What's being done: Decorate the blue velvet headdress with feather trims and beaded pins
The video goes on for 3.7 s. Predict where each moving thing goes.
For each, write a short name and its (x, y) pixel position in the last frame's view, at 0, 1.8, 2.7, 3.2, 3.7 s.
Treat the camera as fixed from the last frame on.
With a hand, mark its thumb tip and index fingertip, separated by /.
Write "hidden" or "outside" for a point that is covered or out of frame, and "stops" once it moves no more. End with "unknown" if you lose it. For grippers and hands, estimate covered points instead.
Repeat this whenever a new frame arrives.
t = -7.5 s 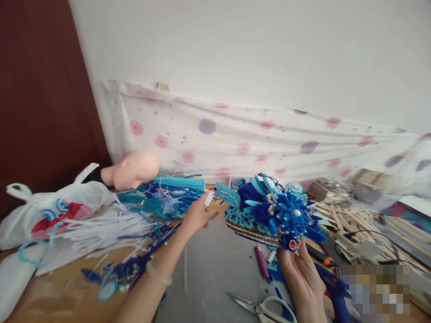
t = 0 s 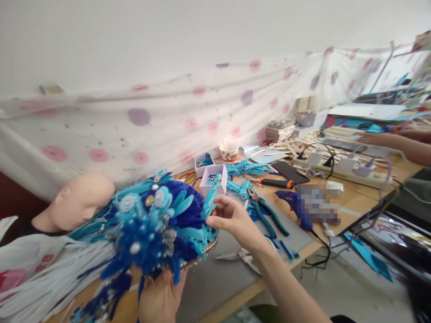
blue velvet decorated headdress: hidden (187, 209) (183, 206) (175, 222) (164, 218)
right hand: (202, 223)/(209, 206) (215, 212)/(207, 212) (205, 225)/(198, 224) (232, 203)/(232, 201) (236, 213)/(235, 231)

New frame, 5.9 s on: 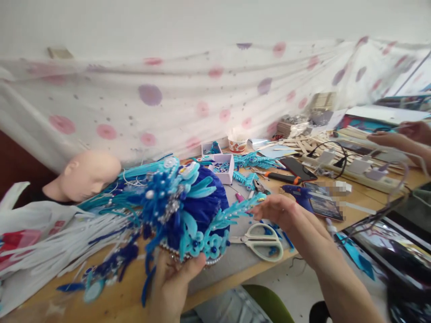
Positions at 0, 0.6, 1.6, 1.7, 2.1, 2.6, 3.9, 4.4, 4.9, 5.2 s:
blue velvet decorated headdress: hidden (195, 220) (220, 215) (223, 215) (221, 212) (214, 214) (191, 224) (184, 227) (191, 221) (186, 221)
right hand: (283, 204)/(261, 201) (229, 239)/(237, 222) (240, 239)/(246, 237) (246, 241)/(251, 236) (241, 237)/(254, 241) (238, 243)/(247, 248) (226, 243)/(232, 252) (223, 237)/(230, 244) (228, 233)/(238, 237) (226, 232)/(237, 239)

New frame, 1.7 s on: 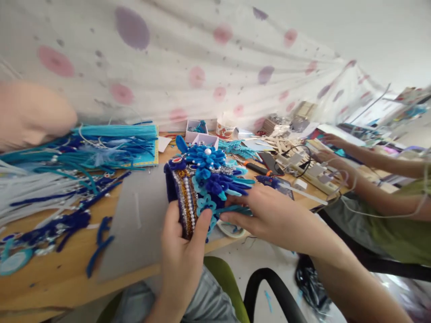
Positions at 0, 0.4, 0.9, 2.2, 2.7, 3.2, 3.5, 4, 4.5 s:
blue velvet decorated headdress: (201, 188) (200, 186) (191, 186) (163, 194) (154, 196) (164, 190) (158, 190) (148, 196) (150, 198)
left hand: (208, 205)/(199, 200) (210, 204)/(202, 200) (207, 212)/(194, 207) (195, 212)/(191, 211) (189, 205)/(181, 202) (194, 204)/(188, 203) (190, 201)/(187, 202) (183, 203)/(174, 199) (173, 208)/(160, 196)
right hand: (219, 216)/(224, 212) (215, 212)/(226, 217) (212, 217)/(219, 223) (200, 215)/(204, 224) (197, 209)/(202, 218) (203, 207)/(212, 212) (201, 206)/(211, 214) (198, 209)/(198, 213) (181, 214)/(193, 223)

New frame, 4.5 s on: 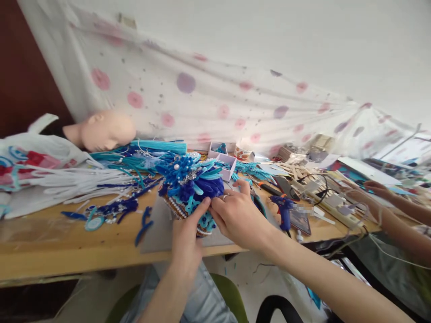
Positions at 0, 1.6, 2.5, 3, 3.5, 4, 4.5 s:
blue velvet decorated headdress: (192, 190) (196, 180) (208, 178) (207, 186) (205, 180) (202, 178) hidden
left hand: (207, 199)/(198, 190) (204, 176)/(205, 176) unknown
right hand: (212, 204)/(218, 215) (212, 187)/(211, 192) (220, 191)/(229, 197) (225, 184)/(228, 189) (224, 165)/(227, 174) (259, 186)/(250, 192) (250, 181)/(258, 179)

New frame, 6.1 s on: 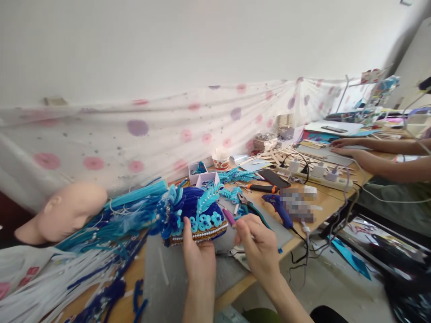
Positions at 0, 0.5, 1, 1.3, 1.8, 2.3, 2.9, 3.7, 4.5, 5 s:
left hand: (188, 218)/(192, 213) (195, 224)/(203, 208) unknown
right hand: (237, 220)/(237, 244) (187, 237)/(196, 203) (215, 219)/(209, 199) (230, 218)/(221, 201) (232, 219)/(223, 211) (240, 216)/(239, 214) (204, 225)/(200, 218) (214, 216)/(206, 210) (248, 243)/(245, 240) (224, 227)/(211, 236)

